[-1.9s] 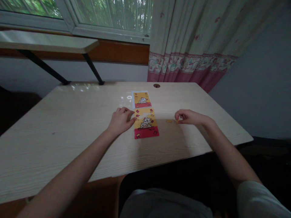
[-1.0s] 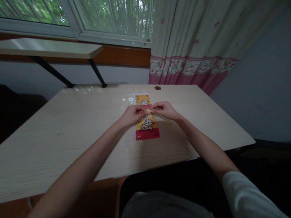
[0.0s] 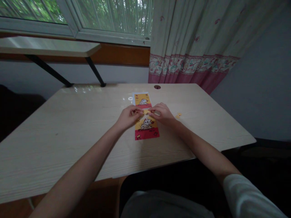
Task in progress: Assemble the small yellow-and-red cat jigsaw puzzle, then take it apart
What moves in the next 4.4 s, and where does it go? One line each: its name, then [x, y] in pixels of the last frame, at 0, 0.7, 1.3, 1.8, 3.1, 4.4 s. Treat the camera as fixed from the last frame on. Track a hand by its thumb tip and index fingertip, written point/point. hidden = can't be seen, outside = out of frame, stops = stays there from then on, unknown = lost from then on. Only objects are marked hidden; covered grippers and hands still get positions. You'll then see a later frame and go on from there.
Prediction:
small yellow puzzle piece with red mark: [179, 114] [179, 114] [179, 114] [179, 114] [181, 115] [143, 115]
left hand: [142, 113]/[143, 113] [136, 119]/[144, 119] [136, 119]/[144, 120] [137, 119]/[144, 119] [131, 115]/[135, 112] [141, 114]/[140, 117]
right hand: [149, 115]/[148, 112] [148, 119]/[147, 116] [149, 119]/[148, 118] [150, 121]/[149, 120] [183, 118]/[183, 115] [145, 118]/[144, 114]

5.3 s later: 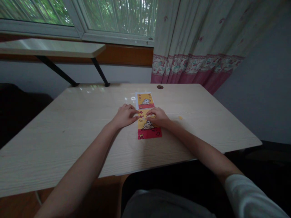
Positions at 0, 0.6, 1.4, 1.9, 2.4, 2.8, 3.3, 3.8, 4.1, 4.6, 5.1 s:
small yellow puzzle piece: [172, 122] [172, 122] [172, 122] [172, 122] [172, 122] [171, 123] [164, 116] [152, 114] stops
left hand: [139, 117]/[139, 113] [139, 117]/[140, 113] [140, 116]/[140, 113] [140, 113]/[139, 113] [143, 115]/[141, 114] [143, 116]/[141, 113] [143, 115]/[142, 114] [150, 116]/[151, 113] [148, 114]/[149, 111] [149, 116]/[148, 110] [147, 118]/[148, 114]
right hand: [147, 118]/[147, 116] [146, 120]/[145, 118] [155, 115]/[154, 115] [179, 119]/[182, 117] [176, 124]/[174, 123] [176, 124]/[174, 123] [168, 118]/[168, 118] [154, 115]/[154, 114] [153, 115]/[153, 109] [154, 114]/[154, 111] [155, 116]/[154, 114]

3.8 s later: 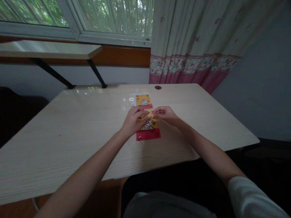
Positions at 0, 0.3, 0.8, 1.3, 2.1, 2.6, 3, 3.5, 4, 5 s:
left hand: [149, 117]/[150, 114] [147, 115]/[147, 112] [147, 117]/[147, 111] [145, 119]/[147, 115] [147, 120]/[149, 116] [147, 120]/[149, 116] [148, 120]/[148, 116] [145, 120]/[147, 114] [142, 119]/[140, 113] [141, 119]/[140, 113]
right hand: [153, 116]/[152, 115] [152, 115]/[152, 110] [152, 115]/[152, 112] [153, 117]/[153, 114] [153, 116]/[153, 114] [152, 115]/[153, 113] [152, 115]/[154, 112] [156, 112]/[155, 110] [181, 120]/[180, 116] [179, 120]/[178, 117]

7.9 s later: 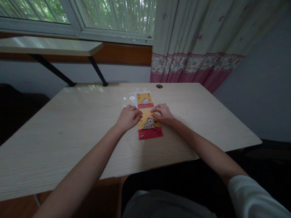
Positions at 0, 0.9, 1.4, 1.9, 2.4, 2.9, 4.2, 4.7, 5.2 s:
left hand: [140, 115]/[142, 115] [143, 118]/[147, 117] [142, 118]/[146, 116] [140, 118]/[147, 116] [142, 116]/[146, 115] [142, 118]/[145, 113] [142, 136]/[141, 111] [139, 139]/[140, 111] [141, 138]/[139, 111]
right hand: [152, 115]/[151, 113] [151, 117]/[150, 116] [151, 117]/[150, 116] [151, 117]/[149, 115] [150, 117]/[148, 115] [152, 118]/[149, 112] [159, 133]/[155, 109] [162, 133]/[158, 109] [161, 123]/[159, 107]

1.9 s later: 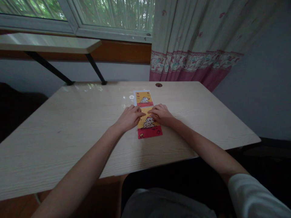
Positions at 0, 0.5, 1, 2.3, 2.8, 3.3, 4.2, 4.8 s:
left hand: [140, 116]/[146, 114] [141, 115]/[146, 114] [141, 116]/[144, 112] [141, 134]/[141, 109] [138, 138]/[139, 110] [140, 136]/[139, 109] [139, 122]/[140, 119] [139, 124]/[138, 110]
right hand: [150, 115]/[148, 113] [150, 116]/[147, 114] [152, 117]/[149, 110] [158, 132]/[155, 108] [161, 132]/[157, 108] [161, 121]/[159, 106] [162, 124]/[160, 109] [162, 124]/[160, 111]

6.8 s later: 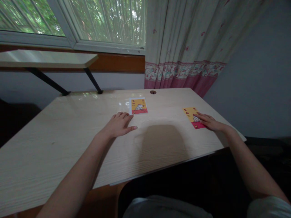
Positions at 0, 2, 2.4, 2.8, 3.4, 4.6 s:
white-bordered cat picture card: [139, 106] [181, 100] stops
left hand: [136, 128]/[133, 117] [134, 121]/[132, 116] [141, 119]/[135, 111] unknown

